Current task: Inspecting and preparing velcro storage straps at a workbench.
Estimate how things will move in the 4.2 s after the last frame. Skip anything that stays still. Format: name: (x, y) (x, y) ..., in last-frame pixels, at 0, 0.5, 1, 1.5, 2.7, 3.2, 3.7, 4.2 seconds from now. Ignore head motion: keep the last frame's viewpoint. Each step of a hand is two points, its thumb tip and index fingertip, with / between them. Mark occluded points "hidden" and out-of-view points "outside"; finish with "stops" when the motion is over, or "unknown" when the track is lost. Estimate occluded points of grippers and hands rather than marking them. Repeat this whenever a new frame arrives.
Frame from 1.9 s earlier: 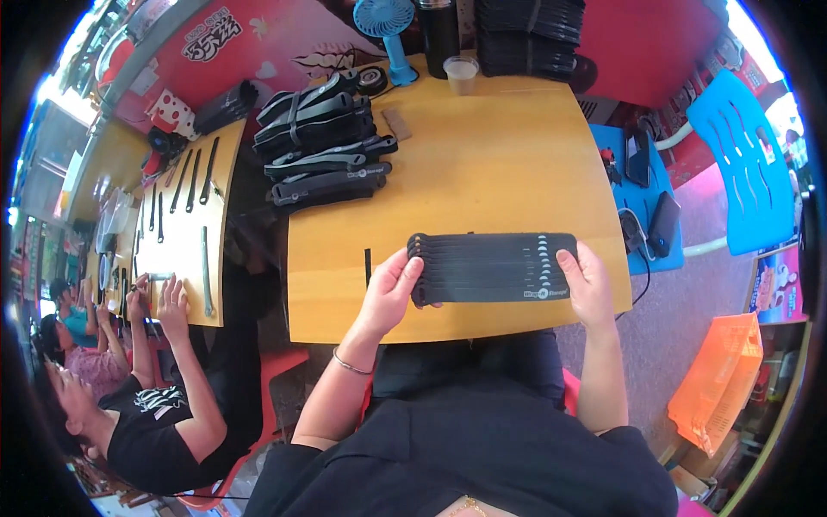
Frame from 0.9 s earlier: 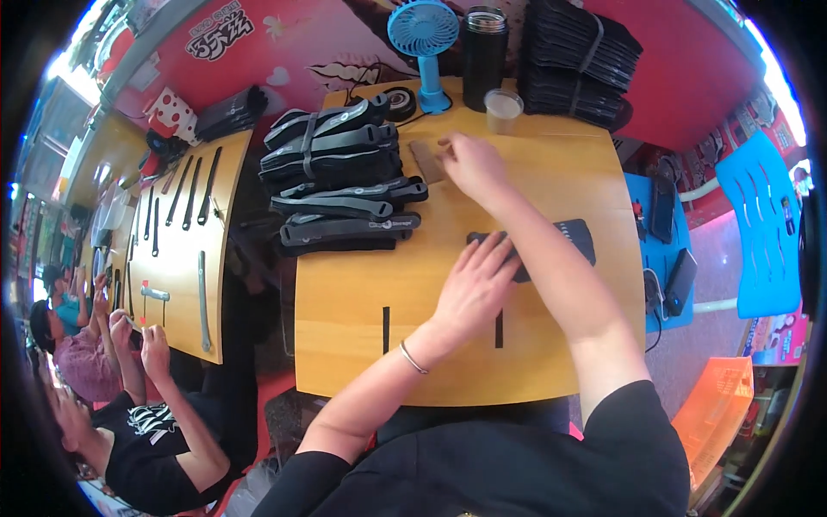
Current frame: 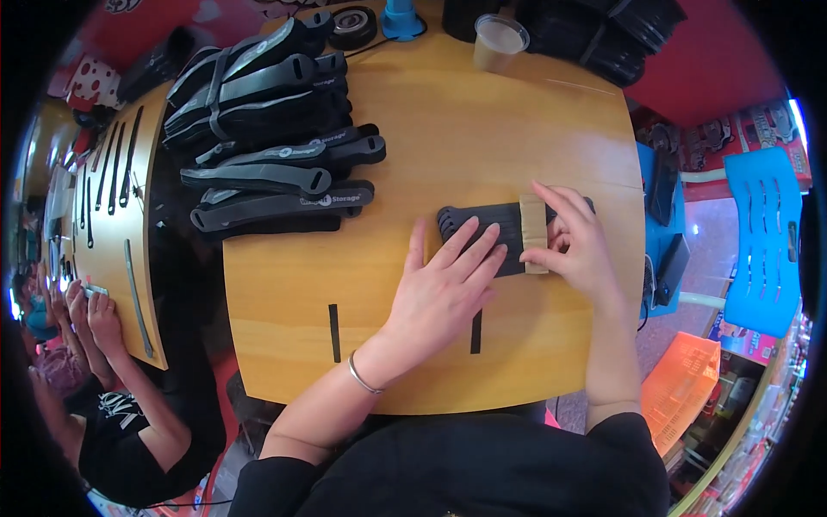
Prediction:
flat fanned set of black velcro straps: (513, 237) (513, 237) (513, 237) (513, 237) (513, 237) (513, 237) (529, 235) (530, 233)
small brown cardboard piece: (534, 234) (532, 233) (530, 232) (529, 232) (474, 246) (451, 248) (445, 229) (439, 240)
left hand: (488, 290)/(504, 247) (481, 279)/(499, 245) (477, 274)/(493, 248) (467, 263)/(475, 239) (442, 230)/(442, 205) (443, 267)/(451, 218) (432, 260)/(436, 233) (431, 268)/(425, 241)
right hand: (529, 253)/(540, 184) (535, 250)/(531, 208) (543, 256)/(534, 209) (542, 255)/(536, 211) (494, 273)/(486, 227) (474, 266)/(470, 218) (478, 265)/(474, 218) (475, 258)/(469, 218)

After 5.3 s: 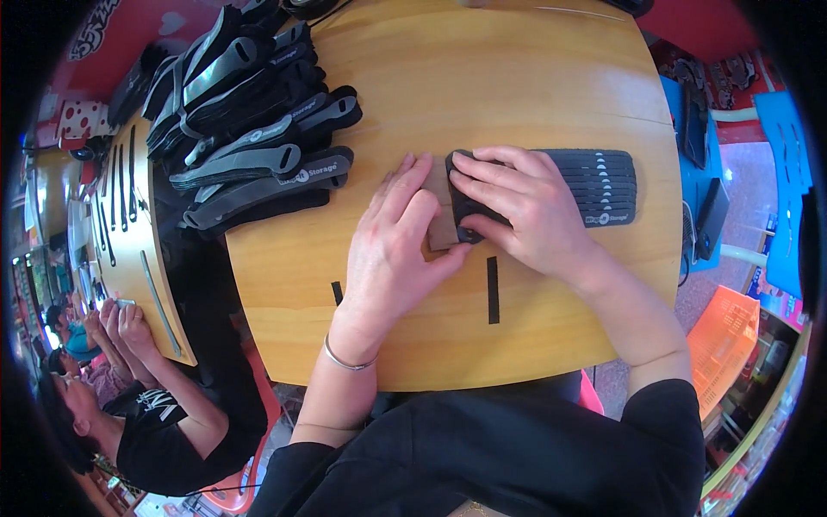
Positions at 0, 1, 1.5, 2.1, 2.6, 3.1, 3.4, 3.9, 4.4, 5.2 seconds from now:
flat fanned set of black velcro straps: (548, 189) (571, 183) (609, 83) (616, 90) stops
small brown cardboard piece: (441, 204) (439, 210) (432, 177) (411, 40) (403, 44) stops
left hand: (458, 240)/(434, 216) (459, 238)/(443, 192) (455, 217)/(448, 166) (428, 67)/(424, 40) (440, 247)/(429, 247) (254, 321)/(226, 305) (239, 159)/(238, 129) (256, 159)/(269, 130) (257, 166)/(257, 135) (282, 173)/(278, 151)
right hand: (479, 220)/(466, 177) (550, 236)/(547, 185) (575, 113)/(590, 69) (577, 114)/(595, 70) (597, 96)/(634, 64) (630, 142)/(635, 122) (586, 230)/(588, 211) (580, 231)/(581, 215) (575, 237)/(577, 222) (331, 179)/(309, 125)

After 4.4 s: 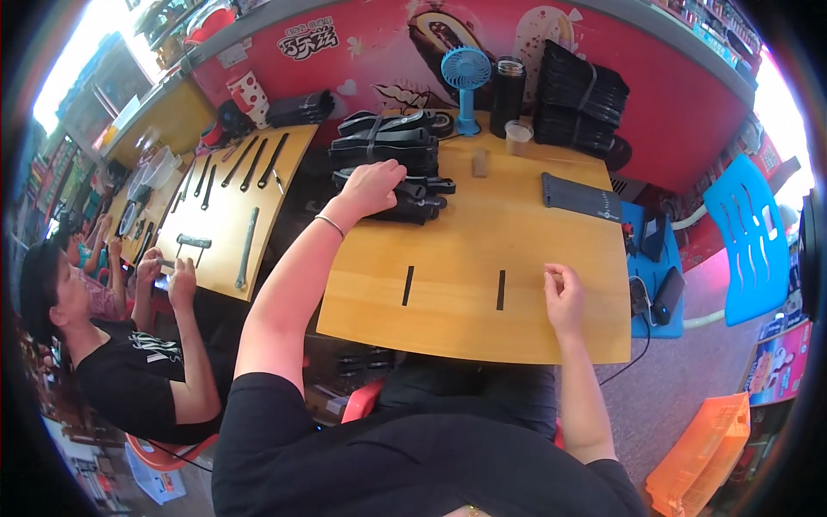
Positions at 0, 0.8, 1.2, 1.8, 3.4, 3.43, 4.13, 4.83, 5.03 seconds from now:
narrow stack of grey-black velcro straps: (379, 187) (378, 190) (375, 180) (367, 153) (481, 275) stops
thin wooden stick: hidden hidden hidden hidden hidden hidden (572, 145) (594, 265) (587, 260)
left hand: (394, 190)/(401, 176) (409, 197)/(413, 185) (394, 180)/(395, 173) (369, 156)/(372, 153) (474, 312)/(492, 294) (466, 311)/(481, 294) (436, 323)/(438, 315) (415, 308)/(422, 309) (410, 303)/(415, 291)
right hand: (551, 272)/(553, 264) (426, 217)/(428, 183) (426, 216)/(428, 187) (423, 212)/(428, 179) (570, 167)/(566, 152) (572, 168)/(568, 154) (589, 155)/(588, 151) (602, 257)/(596, 251) (593, 253)/(589, 251)

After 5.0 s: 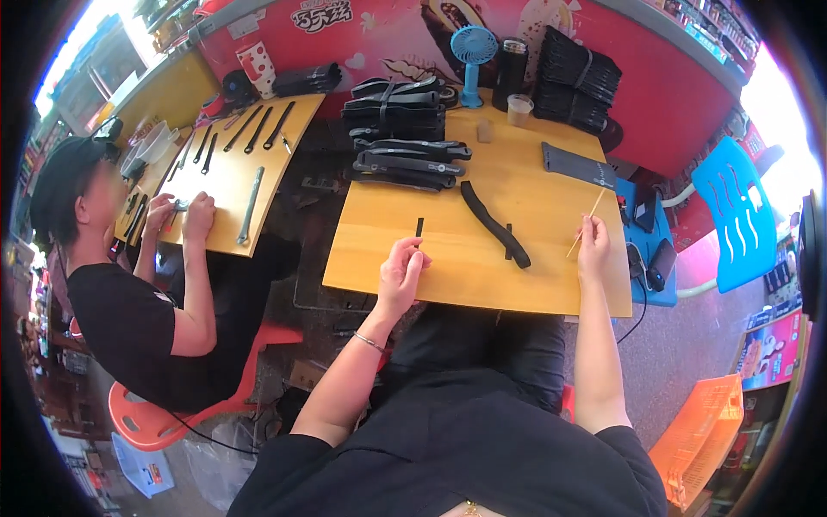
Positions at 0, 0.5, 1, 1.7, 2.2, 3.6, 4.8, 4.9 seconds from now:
narrow stack of grey-black velcro straps: (495, 225) (495, 225) (495, 225) (495, 225) (495, 225) (423, 242) (415, 265) (415, 264)
thin wooden stick: (587, 222) (578, 208) (577, 207) (580, 212) hidden (487, 283) (489, 291) (489, 291)
left hand: (420, 251)/(425, 241) (417, 248)/(414, 230) (416, 250)/(411, 231) (441, 252)/(448, 260) (455, 259)/(459, 264) (465, 274)/(450, 235) (466, 274)/(457, 262) (466, 273)/(457, 262)
right hand: (592, 214)/(587, 214) (582, 212)/(579, 216) (583, 215)/(576, 216) (583, 218)/(581, 220) (533, 238)/(543, 226) (499, 291)/(490, 273) stops

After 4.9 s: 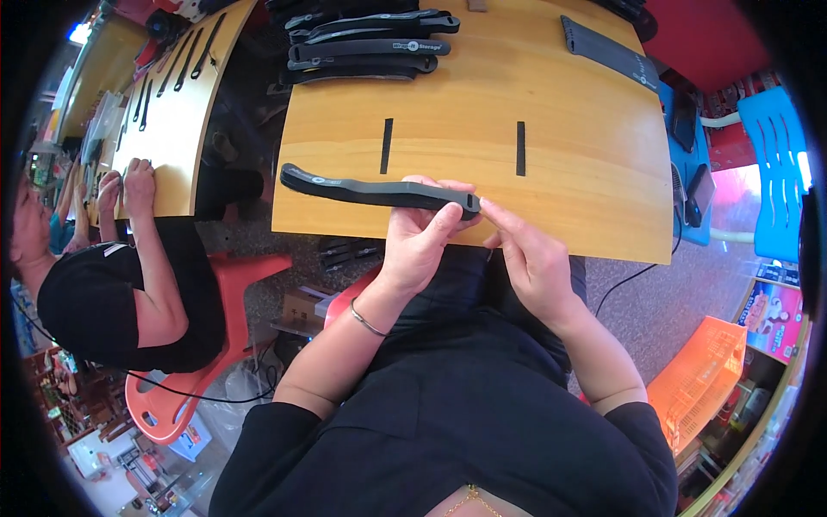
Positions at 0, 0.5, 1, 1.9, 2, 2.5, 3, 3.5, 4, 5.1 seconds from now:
narrow stack of grey-black velcro straps: (381, 193) (381, 182) (381, 182) (374, 201) (375, 195) (379, 194) (373, 216) (378, 207) (374, 223) (368, 202)
left hand: (457, 203)/(443, 184) (464, 203)/(451, 186) (466, 206)/(453, 187) (469, 216)/(447, 186) (469, 215)/(447, 185) (470, 218)/(454, 189) (475, 228)/(453, 196) (464, 214)/(446, 190) stops
right hand: (506, 232)/(491, 199) (507, 235)/(488, 200) (503, 239)/(486, 202) (504, 239)/(488, 204) (506, 236)/(490, 202) (503, 240)/(485, 206) (509, 240)/(494, 213) (502, 239)/(487, 207) (499, 238)/(490, 204) (500, 216)/(487, 199)

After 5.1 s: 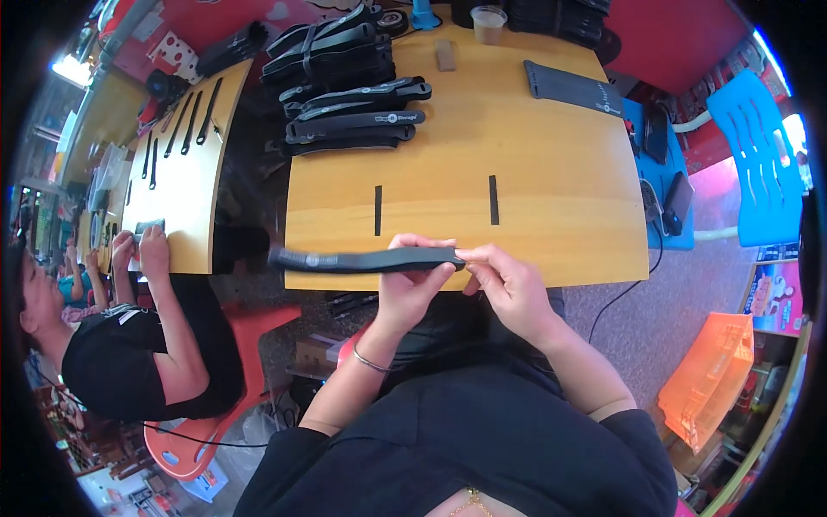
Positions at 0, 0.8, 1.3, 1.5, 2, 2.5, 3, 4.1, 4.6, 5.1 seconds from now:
narrow stack of grey-black velcro straps: (368, 261) (363, 224) (367, 201) (374, 197) (383, 175) (403, 158) (436, 154) (467, 193) (394, 181) (419, 188)
left hand: (453, 264)/(433, 241) (440, 246)/(420, 213) (432, 253)/(428, 208) (425, 254)/(430, 211) (451, 230)/(434, 193) (447, 236)/(443, 229) (444, 236)/(450, 231) (444, 267)/(461, 266) (438, 231)/(448, 229) (445, 233)/(452, 223)
right hand: (480, 264)/(467, 251) (473, 248)/(457, 230) (463, 261)/(447, 249) (462, 261)/(443, 256) (459, 233)/(446, 220) (459, 236)/(446, 226) (469, 231)/(458, 228) (524, 213)/(505, 197) (486, 287)/(479, 229) (482, 267)/(466, 220)

